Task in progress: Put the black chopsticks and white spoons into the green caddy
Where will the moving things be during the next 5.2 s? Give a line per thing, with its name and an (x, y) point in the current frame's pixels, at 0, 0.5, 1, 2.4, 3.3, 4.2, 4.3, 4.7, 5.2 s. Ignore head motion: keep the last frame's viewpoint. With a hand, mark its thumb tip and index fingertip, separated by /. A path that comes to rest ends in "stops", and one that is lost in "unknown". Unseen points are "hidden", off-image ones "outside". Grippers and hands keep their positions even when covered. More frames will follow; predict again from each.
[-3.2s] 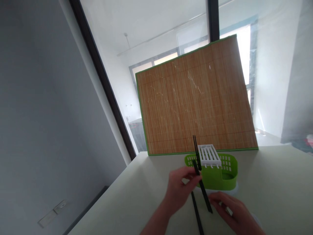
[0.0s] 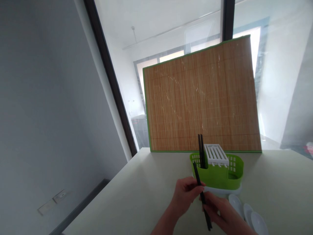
pair of black chopsticks: (202, 196) (207, 203) (192, 137) (201, 152) stops
white spoon: (237, 209) (237, 209) (237, 209) (240, 214) (232, 213) (198, 157) stops
left hand: (204, 189)/(205, 186) (209, 196)/(210, 190) (192, 130)/(192, 129) (192, 177)/(192, 172) (223, 199)/(229, 196) (195, 149)/(194, 149) (194, 150)/(194, 151) (191, 151)/(190, 146) (209, 195)/(214, 190)
right hand: (206, 207)/(207, 210) (209, 216)/(209, 220) (228, 197)/(224, 193) (234, 197)/(236, 200) (232, 202)/(227, 192) (239, 189)/(235, 188) (238, 190)/(235, 190) (238, 195)/(235, 197) (240, 204)/(239, 207)

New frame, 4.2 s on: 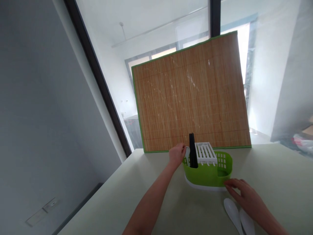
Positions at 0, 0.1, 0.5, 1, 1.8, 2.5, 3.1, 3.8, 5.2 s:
white spoon: (235, 217) (235, 217) (235, 217) (232, 218) (214, 210) (197, 182) (188, 157) stops
white spoon: (248, 224) (248, 224) (248, 224) (248, 224) (248, 224) (248, 224) (248, 224) hidden (206, 202)
left hand: (185, 148)/(185, 149) (185, 150)/(184, 151) (180, 151)/(180, 146) (199, 195)/(204, 190) (211, 206)/(211, 195) (188, 171)/(188, 170) (183, 148)/(182, 150) (185, 166)/(186, 163) (203, 194)/(203, 193)
right hand: (228, 186)/(225, 186) (227, 187)/(224, 188) (227, 192)/(225, 194) (229, 201)/(229, 204) (221, 200)/(216, 190) (233, 186)/(229, 183) (239, 188)/(237, 189) unknown

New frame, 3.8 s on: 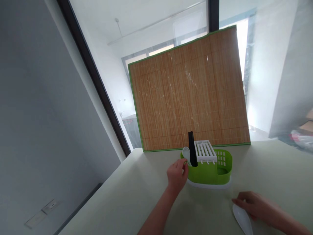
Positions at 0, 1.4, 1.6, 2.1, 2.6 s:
white spoon: hidden (208, 201) (194, 176) (186, 149) (188, 156)
left hand: (185, 165)/(186, 161) (203, 193)/(203, 192) (184, 166)/(183, 166) (177, 140)/(175, 142) (184, 151)/(182, 151)

